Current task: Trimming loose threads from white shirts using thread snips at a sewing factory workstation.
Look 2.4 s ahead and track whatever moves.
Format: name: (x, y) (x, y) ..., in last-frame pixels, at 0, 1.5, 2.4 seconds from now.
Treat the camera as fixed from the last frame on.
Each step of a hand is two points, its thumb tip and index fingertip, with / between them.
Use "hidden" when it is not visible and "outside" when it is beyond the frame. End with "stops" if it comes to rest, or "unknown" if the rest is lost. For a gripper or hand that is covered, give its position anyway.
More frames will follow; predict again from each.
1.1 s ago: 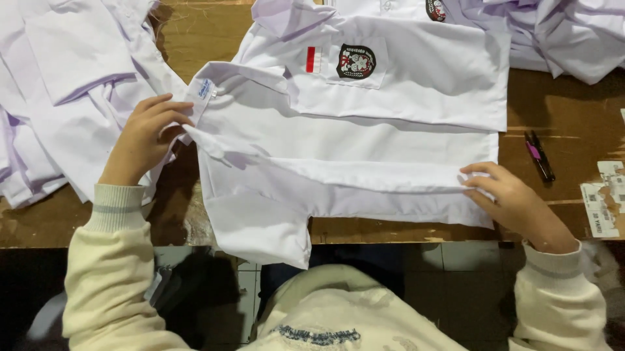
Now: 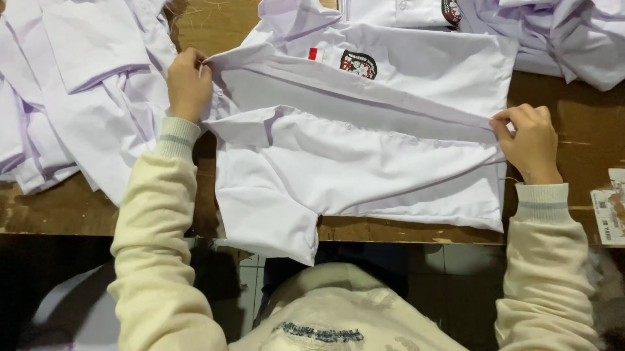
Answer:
left hand: (204, 66)/(206, 64) (231, 147)/(218, 149) (243, 129)/(241, 119)
right hand: (495, 123)/(497, 123) outside (282, 71)/(288, 60)

